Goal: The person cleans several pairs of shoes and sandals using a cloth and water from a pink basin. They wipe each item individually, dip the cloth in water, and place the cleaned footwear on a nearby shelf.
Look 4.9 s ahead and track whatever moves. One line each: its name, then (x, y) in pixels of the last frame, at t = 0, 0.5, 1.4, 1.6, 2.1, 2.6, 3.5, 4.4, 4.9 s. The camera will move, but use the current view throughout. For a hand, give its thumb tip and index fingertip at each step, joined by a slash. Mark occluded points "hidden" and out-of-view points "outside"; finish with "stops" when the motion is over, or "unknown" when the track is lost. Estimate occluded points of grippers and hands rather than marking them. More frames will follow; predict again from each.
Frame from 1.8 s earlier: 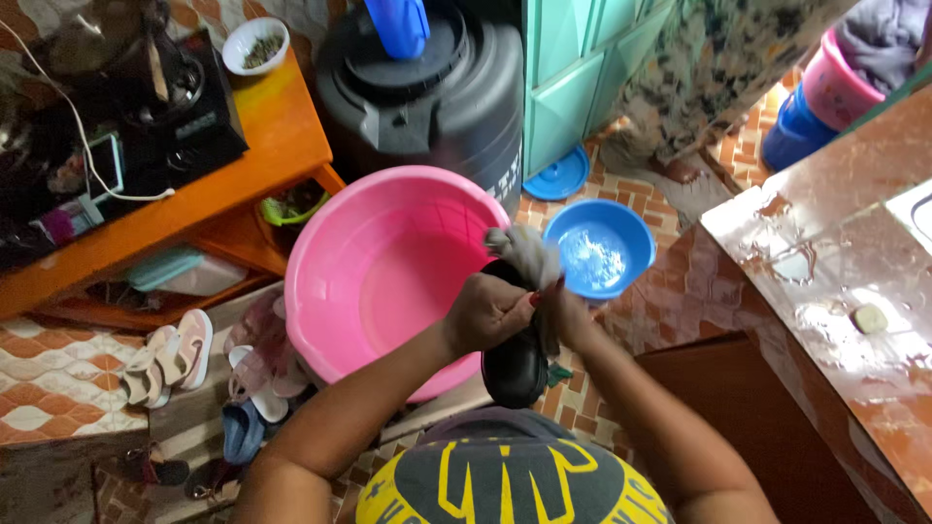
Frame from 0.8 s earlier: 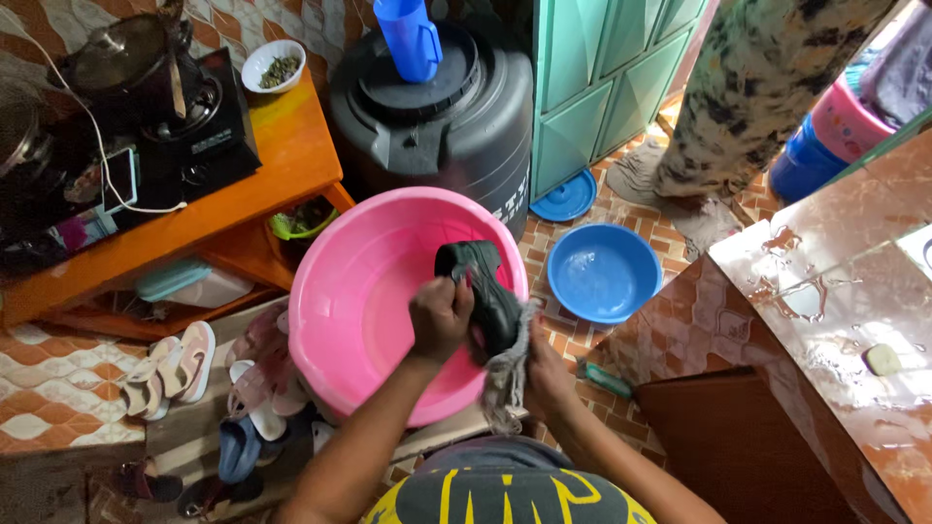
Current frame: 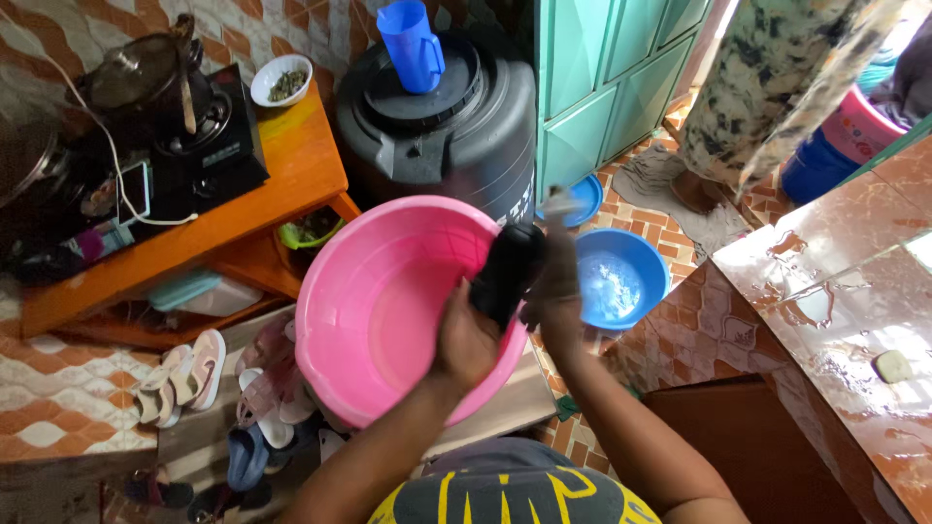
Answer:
black shoe: (508, 271) (497, 253) (488, 257) (486, 233) (486, 244) (479, 249) (439, 327) outside outside
grey cleaning cloth: (558, 247) (535, 243) (491, 236) (479, 293) (515, 304) (527, 281) (465, 268) (278, 519) outside
left hand: (465, 282)/(490, 261) (437, 268)/(493, 246) (468, 275)/(487, 254) (471, 280)/(485, 262) (464, 272)/(471, 252) (484, 283)/(473, 250) (472, 359)/(461, 363) outside outside
right hand: (527, 287)/(553, 225) (494, 300)/(525, 269) (460, 324)/(475, 255) (451, 330)/(481, 260) (521, 293)/(510, 271) (528, 260)/(502, 247) (463, 274)/(463, 261) (260, 515)/outside outside

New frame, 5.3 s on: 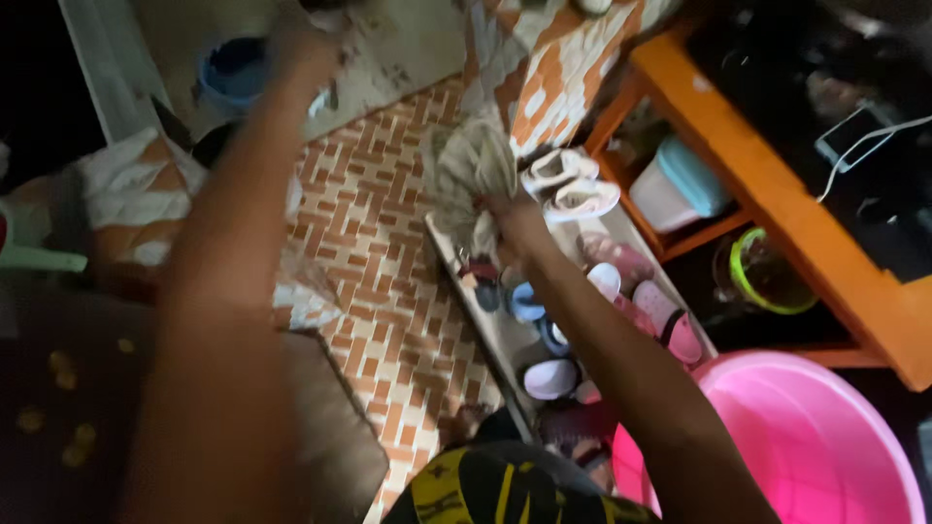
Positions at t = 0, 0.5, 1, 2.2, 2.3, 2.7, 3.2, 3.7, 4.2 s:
grey cleaning cloth: (469, 175) (583, 412) outside (723, 451) (699, 471) (663, 478) (651, 469) outside outside
left hand: (306, 72)/(294, 68) (600, 387)/(627, 373) outside/(724, 516) (674, 461)/(655, 461) (668, 463)/(650, 463) (666, 464)/(656, 472) (642, 459)/(625, 469) (696, 507)/outside outside
right hand: (485, 205)/(486, 200) (603, 403)/(590, 388) outside (697, 474)/(708, 471) (668, 463)/(676, 462) (673, 475)/(664, 483) (654, 468)/(649, 466) (735, 522)/(727, 517) outside

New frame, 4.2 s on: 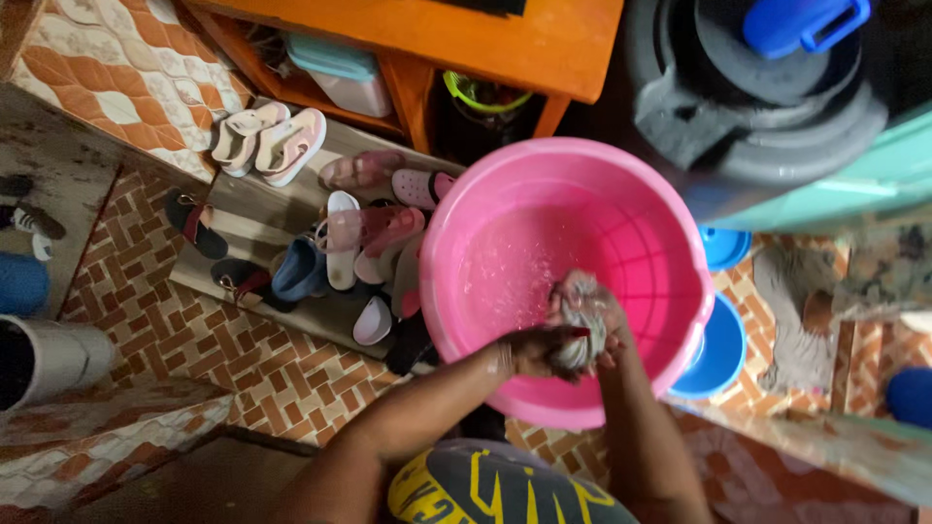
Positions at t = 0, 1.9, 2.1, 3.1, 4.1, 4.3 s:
grey cleaning cloth: (581, 320) (576, 320) (572, 287) (559, 290) (448, 296) (430, 299)
left hand: (580, 332)/(610, 344) (574, 358)/(565, 355) (568, 313)/(562, 307) (568, 329)/(560, 308) (422, 282)/(429, 279) (382, 285)/(397, 282)
right hand: (575, 290)/(553, 279) (587, 304)/(589, 303) (598, 247)/(594, 273) (572, 283)/(564, 278) (496, 308)/(485, 296) (507, 314)/(487, 308)

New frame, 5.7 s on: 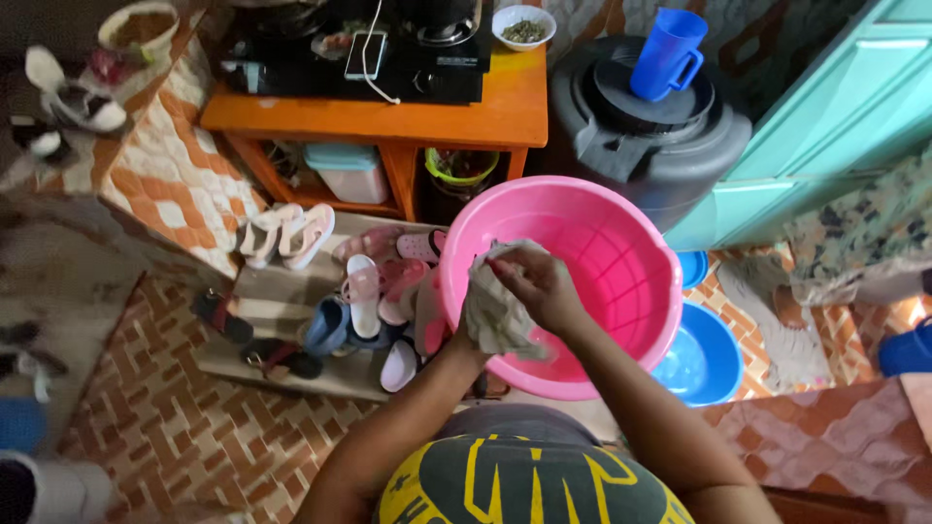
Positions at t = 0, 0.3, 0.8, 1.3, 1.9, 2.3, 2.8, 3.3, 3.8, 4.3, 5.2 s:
grey cleaning cloth: (498, 306) (472, 306) (445, 333) (347, 340) (356, 333) (366, 334) (457, 335) (558, 305) (549, 268) (561, 263) (524, 276)
black sandal with red strap: (281, 358) (281, 358) (281, 358) (281, 358) (291, 361) (262, 338) (406, 294) (512, 303) (500, 299) (491, 282) (498, 299)
left hand: (540, 321)/(523, 268) (524, 305)/(501, 265) (461, 348)/(461, 322) (288, 415)/(287, 424) (304, 379)/(287, 386) (268, 356)/(261, 355) (407, 324)/(376, 300) (486, 351)/(478, 332) (495, 331)/(505, 310) (493, 303)/(505, 261) (507, 309)/(525, 270)
right hand: (495, 270)/(489, 258) (477, 308)/(478, 271) (421, 322)/(408, 312) (330, 348)/(326, 331) (332, 349)/(334, 339) (340, 338)/(344, 331) (428, 300)/(420, 299) (553, 266)/(546, 256) (553, 233)/(550, 230) (560, 237)/(554, 223) (563, 240)/(568, 224)

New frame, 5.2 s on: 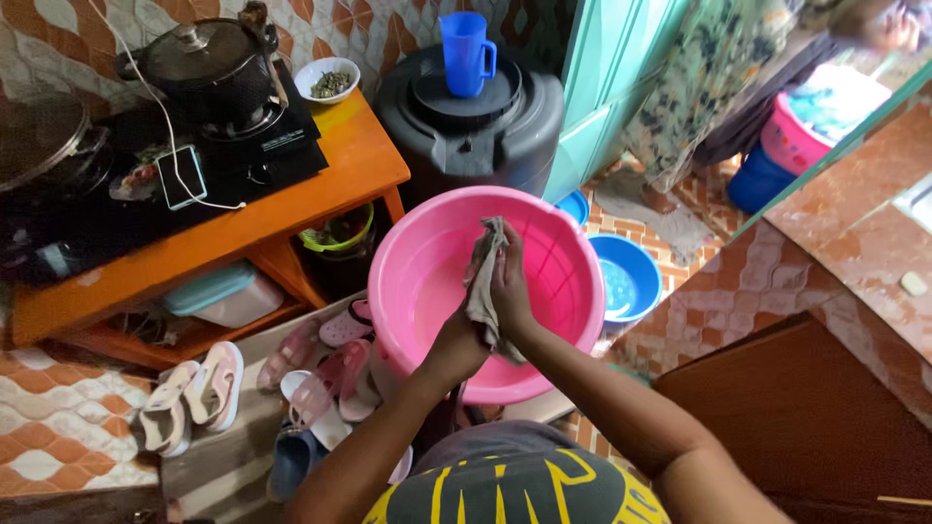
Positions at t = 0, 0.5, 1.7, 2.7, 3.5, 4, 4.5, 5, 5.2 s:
grey cleaning cloth: (488, 284) (497, 273) (515, 277) (454, 294) (457, 293) (468, 219) (484, 215) (491, 226) (490, 249)
black sandal with red strap: (478, 320) (491, 326) (512, 327) (423, 242) (372, 214) (445, 198) (446, 267) (451, 266) (461, 287)
left hand: (492, 324)/(487, 278) (504, 341)/(498, 295) (527, 349)/(508, 295) (401, 258)/(449, 251) (355, 242)/(406, 208) (480, 277)/(468, 247) (466, 298)/(466, 264) (459, 300)/(469, 303) (472, 312)/(477, 312)
right hand: (505, 231)/(500, 214) (508, 241)/(500, 226) (526, 231)/(513, 230) (398, 349)/(416, 271) (471, 270)/(458, 254) (430, 250)/(454, 196) (450, 219)/(475, 179) (503, 217)/(483, 199) (485, 237)/(490, 201)

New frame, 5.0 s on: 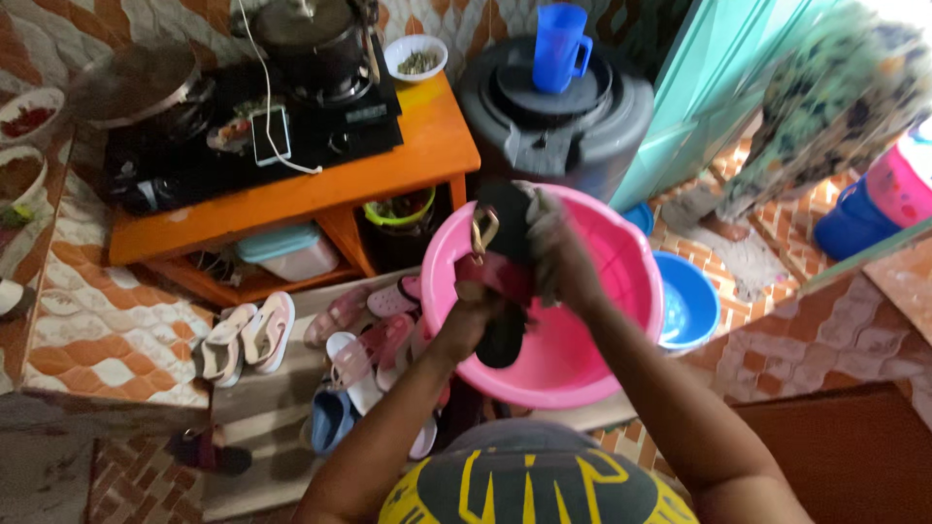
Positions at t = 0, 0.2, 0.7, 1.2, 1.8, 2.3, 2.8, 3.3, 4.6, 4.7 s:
grey cleaning cloth: (545, 240) (542, 262) (562, 276) (505, 356) (556, 322) (524, 297) (518, 324) (524, 273) (527, 306) (537, 322)
black sandal with red strap: (499, 274) (506, 295) (522, 287) (461, 254) (457, 270) (470, 261) (432, 238) (485, 251) (489, 282) (501, 291)
left hand: (502, 308)/(512, 312) (514, 321)/(518, 323) (518, 308)/(521, 290) (482, 281)/(480, 265) (410, 249)/(467, 229) (444, 243)/(517, 237) (419, 215)/(437, 205) (503, 262)/(514, 250) (486, 275)/(521, 268) (505, 289)/(526, 277)
right hand: (558, 233)/(540, 212) (539, 250)/(549, 215) (571, 265)/(546, 253) (514, 325)/(515, 292) (552, 314)/(538, 302) (469, 323)/(488, 258) (533, 309)/(534, 279) (502, 257)/(518, 211) (524, 298)/(538, 261) (543, 288)/(539, 266)

